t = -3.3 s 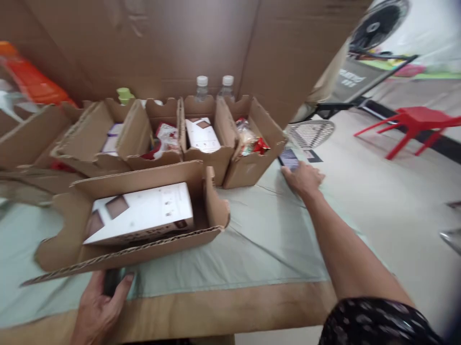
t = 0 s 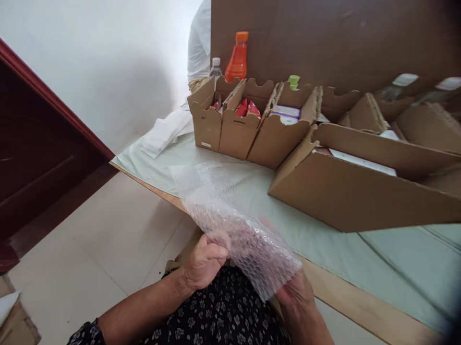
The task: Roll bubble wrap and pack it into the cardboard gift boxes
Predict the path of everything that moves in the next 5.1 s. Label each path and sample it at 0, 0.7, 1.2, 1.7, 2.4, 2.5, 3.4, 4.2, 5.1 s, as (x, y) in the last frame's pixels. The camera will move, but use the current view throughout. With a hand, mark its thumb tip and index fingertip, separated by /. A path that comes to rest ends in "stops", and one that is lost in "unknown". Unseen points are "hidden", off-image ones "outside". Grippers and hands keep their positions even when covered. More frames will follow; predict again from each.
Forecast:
long bubble wrap sheet: (238, 228) (338, 271) (337, 262) (326, 260) (340, 271) (340, 270) (327, 261) (250, 193) (235, 187)
left hand: (231, 250)/(237, 247) (256, 249)/(265, 248) (280, 250)/(293, 243) (238, 257)/(260, 242) (250, 221)/(238, 220) (250, 220)/(237, 217) (237, 201)/(235, 191) (232, 236)/(232, 202) (227, 221)/(230, 220)
right hand: (271, 232)/(250, 223) (382, 261)/(364, 253) (310, 265)/(306, 246) outside/(416, 343) (416, 335)/(410, 341) (417, 338)/(417, 343) outside (246, 236)/(237, 249) (252, 233)/(240, 221)

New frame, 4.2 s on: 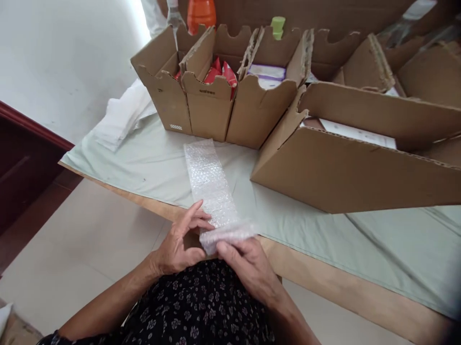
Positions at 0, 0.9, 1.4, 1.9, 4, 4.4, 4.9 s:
long bubble wrap sheet: (212, 196) (205, 183) (211, 196) (212, 195) hidden outside (438, 151)
left hand: (203, 243)/(204, 199) (203, 219)/(206, 216) (198, 228)/(202, 229) (200, 223)/(200, 212) (227, 233)/(237, 225) (226, 234)/(239, 230) (227, 234)/(239, 231)
right hand: (218, 242)/(211, 254) (232, 227)/(217, 217) (223, 229)/(217, 228) (223, 233)/(216, 229) unknown

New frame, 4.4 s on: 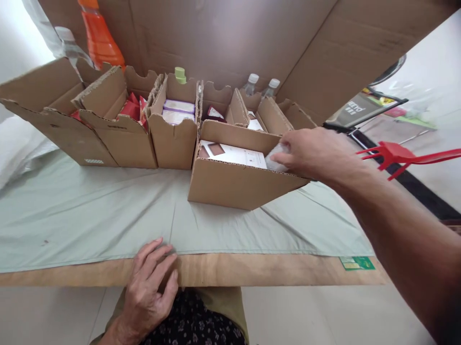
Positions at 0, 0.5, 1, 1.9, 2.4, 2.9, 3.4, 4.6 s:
cardboard box with white carton: (243, 167) (243, 167) (243, 167) (235, 178) (279, 229) (347, 218) (381, 230) (373, 171)
long bubble wrap sheet: (277, 156) (272, 162) (292, 166) (292, 166) (292, 166) (292, 166) (292, 166) hidden
left hand: (169, 267)/(179, 257) (170, 266)/(179, 258) (180, 227)/(171, 197) (183, 252)/(160, 197) (234, 288)/(219, 239) (312, 303)/(305, 243) (319, 275)/(315, 224) (267, 236)/(273, 217)
right hand: (282, 153)/(290, 156) (271, 163)/(275, 164) (316, 190)/(315, 178) (272, 230)/(281, 199) (312, 261)/(308, 235) (443, 233)/(368, 202) (431, 261)/(409, 234) (370, 192)/(420, 195)

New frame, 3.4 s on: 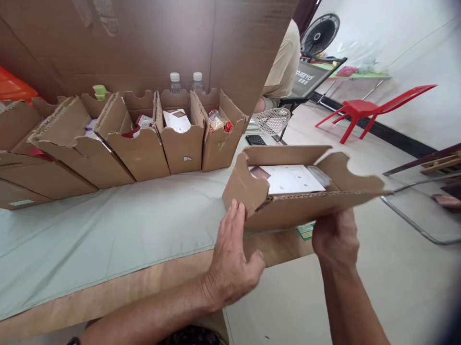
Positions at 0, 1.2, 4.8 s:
cardboard box with white carton: (295, 189) (295, 134) hidden
left hand: (253, 250)/(241, 201) (216, 225)/(221, 204) outside
right hand: (338, 206)/(326, 185) (291, 155)/(335, 145) (146, 251)/(141, 235)

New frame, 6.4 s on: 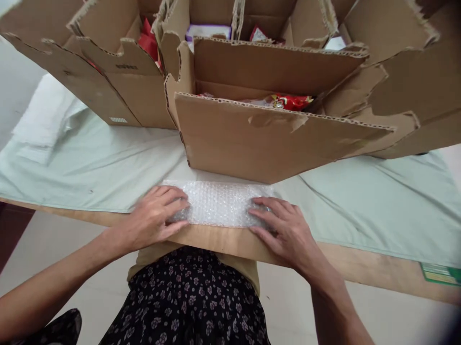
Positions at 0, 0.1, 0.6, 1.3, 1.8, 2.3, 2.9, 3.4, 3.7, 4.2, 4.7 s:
short bubble wrap sheet: (216, 203) (216, 203) (229, 232) (225, 215) (224, 219) (219, 227) (227, 215) (221, 216) (209, 243) (218, 234) (215, 213)
left hand: (184, 215)/(187, 205) (188, 218)/(189, 206) (178, 198)/(183, 199) (204, 220)/(219, 205) (194, 248)/(207, 221) (165, 248)/(191, 235) (177, 213)/(181, 196) (172, 209)/(165, 213) (173, 196)/(179, 194) (208, 244)/(221, 240) (202, 252)/(210, 218)
right hand: (256, 220)/(252, 214) (258, 214)/(253, 214) (290, 213)/(283, 211) (242, 225)/(237, 207) (267, 259)/(263, 236) (272, 259)/(255, 240) (278, 227)/(281, 234) (265, 212)/(269, 214) (243, 274)/(242, 249) (237, 283)/(236, 271) (248, 251)/(219, 239)

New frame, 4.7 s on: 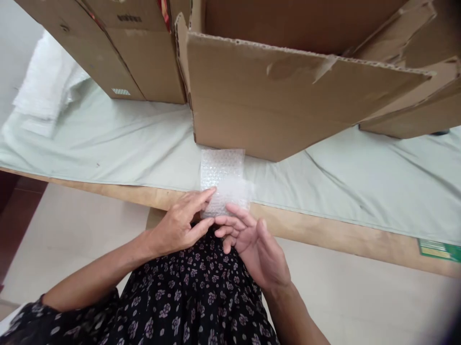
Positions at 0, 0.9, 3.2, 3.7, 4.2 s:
cardboard box with red snack bag: (295, 77) (295, 77) (295, 77) (274, 91) (174, 102)
short bubble wrap sheet: (223, 185) (217, 189) hidden hidden (275, 141)
left hand: (210, 221)/(218, 187) (203, 225)/(208, 209) (222, 108)/(250, 39) (229, 131)/(211, 102) (160, 183)/(121, 132)
right hand: (255, 217)/(226, 210) (230, 220)/(220, 212) unknown

